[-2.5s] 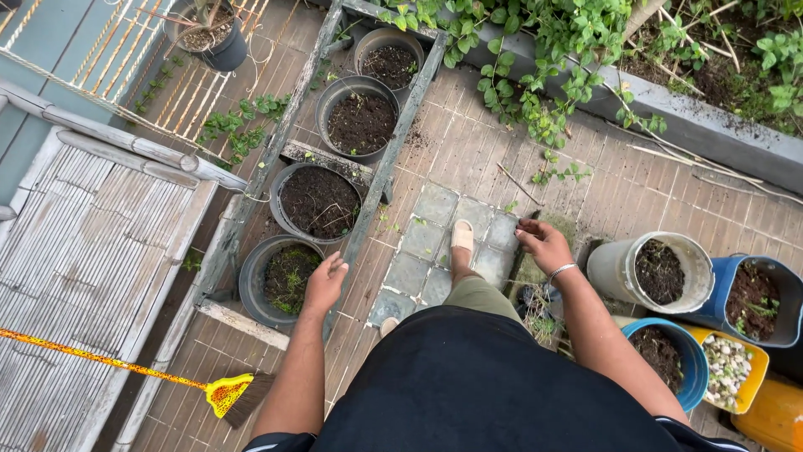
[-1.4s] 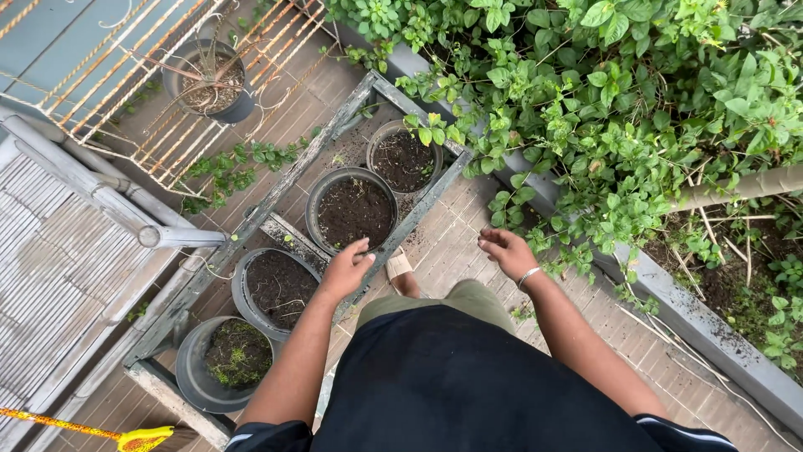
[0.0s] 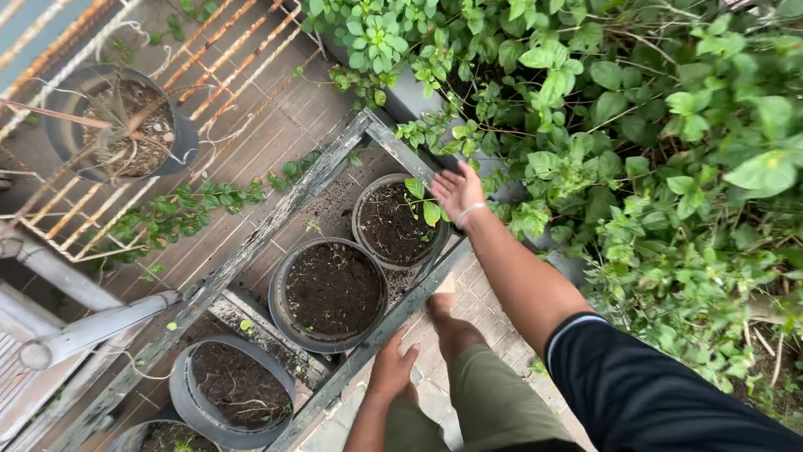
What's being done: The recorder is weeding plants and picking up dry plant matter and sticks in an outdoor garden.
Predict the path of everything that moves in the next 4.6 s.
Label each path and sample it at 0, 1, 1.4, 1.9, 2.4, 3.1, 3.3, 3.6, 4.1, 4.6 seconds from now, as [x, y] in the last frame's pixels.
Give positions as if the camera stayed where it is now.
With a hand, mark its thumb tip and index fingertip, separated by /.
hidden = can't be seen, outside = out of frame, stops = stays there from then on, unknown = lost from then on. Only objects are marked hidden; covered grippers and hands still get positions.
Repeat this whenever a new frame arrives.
long leafy green vine: hidden [421, 105] [485, 133] [635, 199] [576, 259] outside outside outside outside outside
left hand: [415, 344]/[405, 323] [365, 331]/[364, 321] [373, 339]/[373, 323] [391, 399]/[387, 370] [354, 405]/[348, 370] [456, 409]/[458, 374] outside/[558, 414] outside/[634, 440] outside outside
right hand: [460, 159]/[443, 171] [440, 103]/[430, 103] [501, 125]/[488, 129] [656, 198]/[645, 192] [588, 263]/[576, 268] outside outside outside outside outside

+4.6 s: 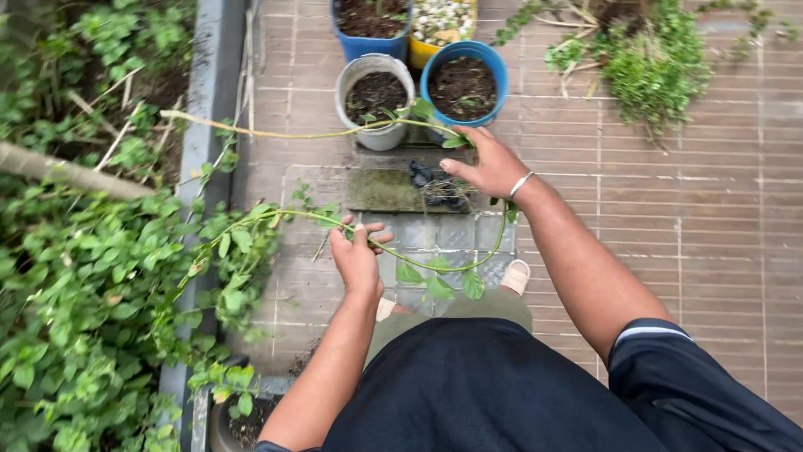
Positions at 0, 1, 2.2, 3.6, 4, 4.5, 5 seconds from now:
long leafy green vine: [504, 216] outside hidden hidden hidden hidden hidden
left hand: [360, 226]/[354, 216] outside [674, 136]/[630, 138] [590, 351]/[554, 346] [543, 342]/[510, 344] [481, 388]/[460, 384] [373, 451]/[352, 440]
right hand: [449, 163]/[459, 129] outside/[779, 123] [797, 130]/[799, 110] [609, 229]/[574, 208] [529, 197]/[498, 185] [471, 247]/[449, 241] [397, 321]/[378, 311]

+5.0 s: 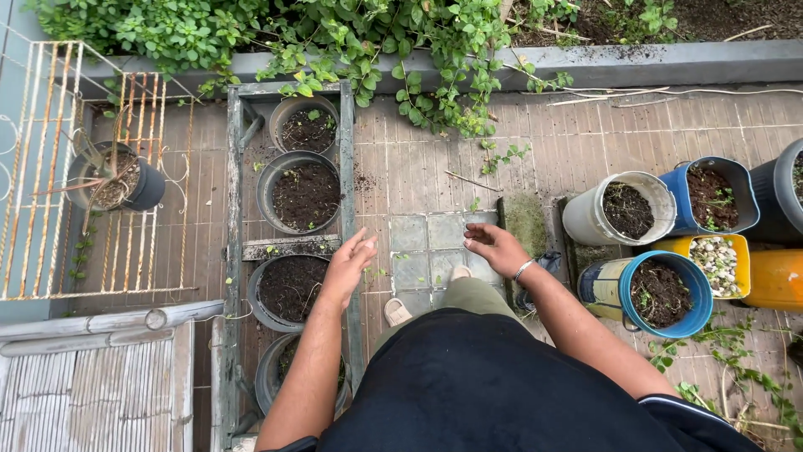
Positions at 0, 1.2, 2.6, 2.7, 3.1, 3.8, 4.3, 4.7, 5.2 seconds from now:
left hand: [368, 246]/[364, 230] [413, 77]/[407, 78] [419, 25]/[416, 28] [440, 14]/[436, 16] [480, 12]/[472, 16] outside outside outside outside
right hand: [471, 244]/[469, 228] [524, 71]/[520, 68] [514, 41]/[511, 38] [531, 47]/[528, 44] [575, 39]/[569, 36] outside/[667, 4] [686, 1]/[680, 7] outside outside

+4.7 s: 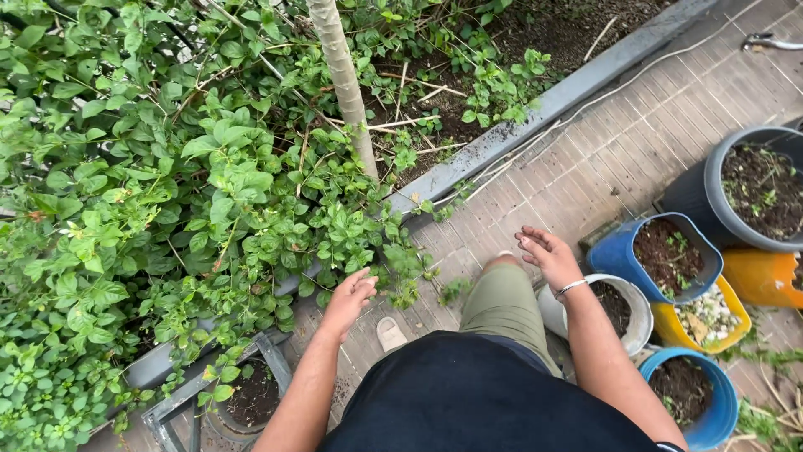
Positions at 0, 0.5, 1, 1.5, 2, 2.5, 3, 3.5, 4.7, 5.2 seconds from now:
left hand: [369, 281]/[367, 266] [460, 195]/[447, 188] [480, 120]/[465, 109] outside outside outside outside outside outside outside
right hand: [527, 239]/[524, 228] [585, 155]/[572, 146] [599, 78]/[585, 69] [533, 13]/[519, 7] outside outside outside outside outside outside

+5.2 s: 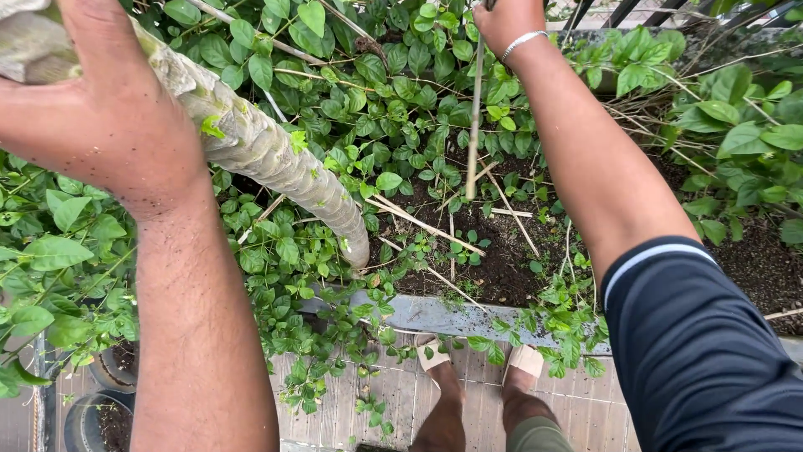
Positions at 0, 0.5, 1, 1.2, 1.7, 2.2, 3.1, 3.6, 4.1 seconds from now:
bunch of dry sticks with green leaves: [477, 100] [477, 120] [476, 139] [495, 187] [552, 240] [572, 325] [556, 361] outside outside

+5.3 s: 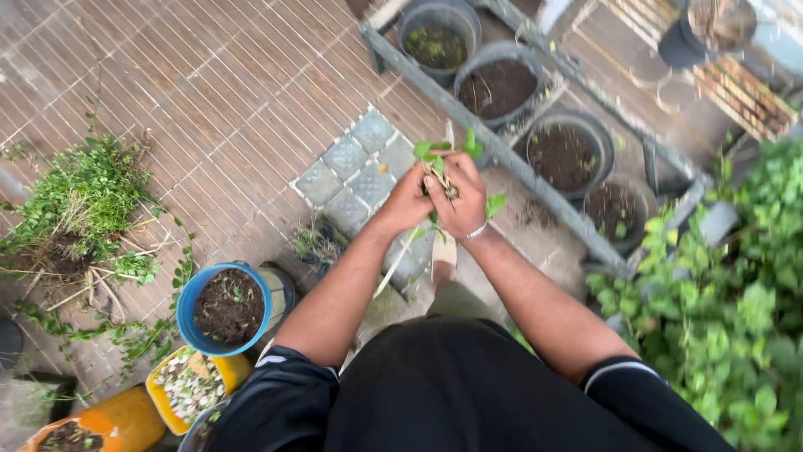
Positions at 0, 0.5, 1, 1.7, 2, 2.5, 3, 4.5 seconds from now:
bunch of dry sticks with green leaves: [439, 178] [412, 21] [265, 1] [97, 238] stops
left hand: [447, 192]/[449, 155] [424, 40]/[418, 24] [276, 14]/outside [110, 213]/[75, 233] [79, 194]/[55, 218] outside outside outside
right hand: [430, 182]/[432, 168] [406, 25]/outside outside [89, 66]/[47, 65] [3, 86]/outside outside outside outside/[160, 13]

